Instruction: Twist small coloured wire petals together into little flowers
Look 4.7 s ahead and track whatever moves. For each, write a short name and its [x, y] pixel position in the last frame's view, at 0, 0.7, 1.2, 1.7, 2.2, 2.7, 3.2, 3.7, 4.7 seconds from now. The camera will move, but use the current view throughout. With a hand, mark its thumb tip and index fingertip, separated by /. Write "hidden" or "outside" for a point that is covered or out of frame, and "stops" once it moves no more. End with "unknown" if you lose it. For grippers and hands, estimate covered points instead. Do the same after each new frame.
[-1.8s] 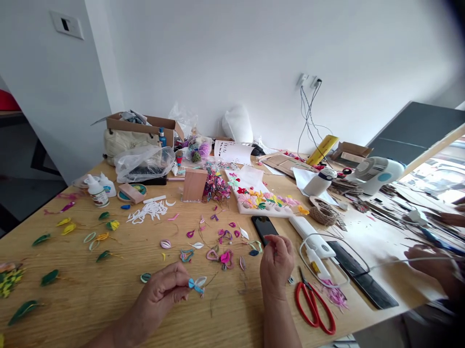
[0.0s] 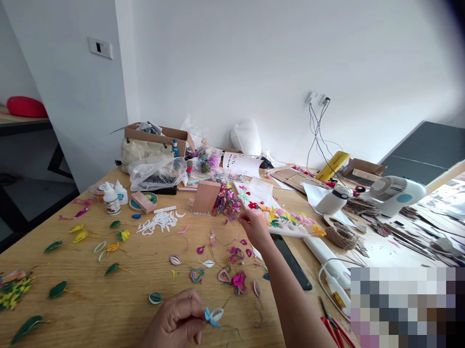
blue and white wire petal flower: [213, 316] [196, 280] [198, 270] [200, 261] [200, 268] [192, 251] [191, 256] [189, 254] [187, 256]
purple wire petal: [238, 218] [214, 232] [215, 241] [206, 248] [201, 255] [201, 256] [192, 255] [191, 253] hidden
left hand: [208, 322]/[213, 335] [196, 288]/[203, 287] [199, 276]/[202, 279] [198, 267]/[202, 270] [197, 272]/[202, 276] [188, 259]/[193, 259] [190, 262]/[195, 263] [188, 262]/[195, 262] [189, 264]/[195, 268]
right hand: [240, 219]/[241, 222] [213, 239]/[211, 236] [209, 250]/[210, 249] [201, 260]/[200, 254] [202, 253]/[200, 257] [205, 255]/[204, 263] [197, 257]/[195, 262] [195, 257]/[192, 262] [193, 260]/[187, 266]

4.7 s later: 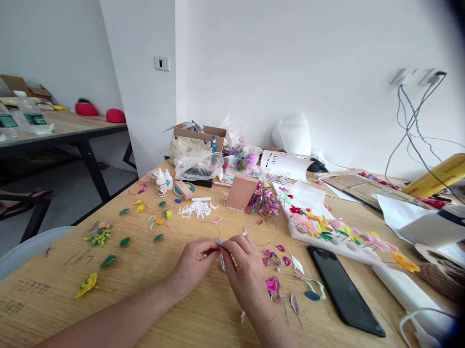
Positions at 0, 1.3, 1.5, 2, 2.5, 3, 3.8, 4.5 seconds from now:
blue and white wire petal flower: [219, 242] [234, 274] [219, 236] [232, 275] [217, 233] [219, 236] [222, 242] [233, 260]
purple wire petal: hidden [234, 281] [219, 241] [232, 281] [217, 236] [222, 241] [221, 245] [232, 265]
left hand: [220, 251]/[226, 256] [227, 270]/[232, 280] [216, 241]/[218, 248] [226, 269]/[230, 279] [211, 238]/[215, 243] [214, 244]/[219, 250] [217, 248]/[220, 253] [224, 267]/[229, 272]
right hand: [225, 247]/[218, 251] [234, 246]/[236, 259] [227, 247]/[231, 263] [233, 258]/[232, 271] [214, 260]/[216, 273] [222, 271]/[217, 279] [224, 269]/[223, 284] [323, 272]/[341, 266]

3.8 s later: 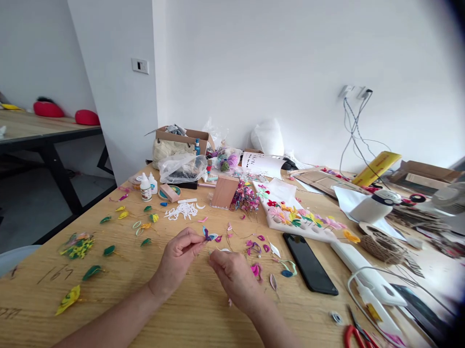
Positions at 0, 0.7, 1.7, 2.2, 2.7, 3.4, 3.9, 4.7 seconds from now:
blue and white wire petal flower: [209, 236] [219, 250] [208, 235] [221, 257] [200, 222] [200, 224] [205, 229] [212, 226]
purple wire petal: [209, 239] [218, 255] [209, 238] [223, 263] [199, 225] [202, 228] [204, 227] [210, 225]
left hand: [205, 242]/[208, 246] [211, 258]/[217, 261] [202, 243]/[208, 245] [214, 260]/[221, 266] [195, 230]/[199, 232] [195, 232]/[201, 234] [196, 235]/[203, 233] [207, 241]/[208, 245]
right hand: [212, 261]/[212, 275] [294, 253]/[308, 247] [209, 263]/[205, 279] [222, 234]/[222, 245] [204, 252]/[211, 266] [195, 239]/[198, 233] [202, 235]/[204, 235] [210, 232]/[211, 238]

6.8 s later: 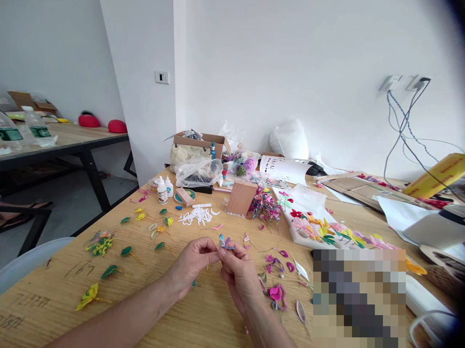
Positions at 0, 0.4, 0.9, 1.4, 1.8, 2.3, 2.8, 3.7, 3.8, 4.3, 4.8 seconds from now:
purple wire petal: [227, 242] [232, 242] [218, 237] [216, 237] [220, 240] [227, 240] [223, 238] [226, 240] [219, 240] [218, 240] [223, 248]
left hand: [225, 253]/[218, 259] [224, 256]/[226, 262] [222, 255]/[217, 257] [224, 254]/[215, 259] [227, 255]/[224, 262] [222, 253]/[216, 257] [226, 257]/[226, 257] [224, 256]/[219, 261] [224, 257]/[222, 259] [223, 259]/[219, 262] [224, 257]/[221, 258]

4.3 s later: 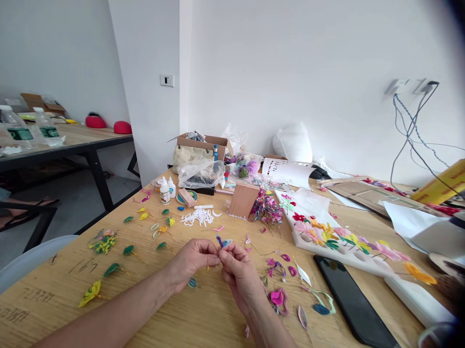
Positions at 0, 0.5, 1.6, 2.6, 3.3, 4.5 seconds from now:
purple wire petal: [219, 241] [224, 249] [222, 238] [221, 238] [230, 239] [233, 247]

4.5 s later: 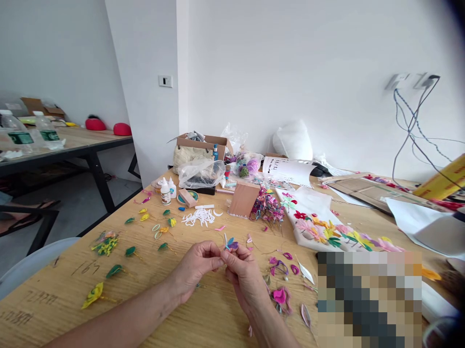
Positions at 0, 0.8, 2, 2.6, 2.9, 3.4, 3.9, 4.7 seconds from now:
blue and white wire petal flower: [230, 244] [227, 237] [220, 245] [229, 236] [225, 236] [228, 238] [227, 238] [219, 239]
purple wire petal: [234, 246] [225, 237] [223, 242] [232, 236] [221, 234] [231, 237] [223, 237] [222, 238]
left hand: [228, 260]/[222, 264] [224, 247]/[229, 244] [223, 250]/[217, 253] [227, 256]/[228, 264] [226, 259]/[221, 260] [227, 261]/[221, 263] [224, 249]/[231, 249] [221, 248]/[217, 250]
right hand: [223, 251]/[227, 256] [228, 247]/[227, 253] [213, 254]/[215, 256] [226, 248]/[225, 252] [227, 248]/[224, 252] [224, 250]/[227, 255] [224, 248]/[224, 253] [215, 252]/[216, 257]

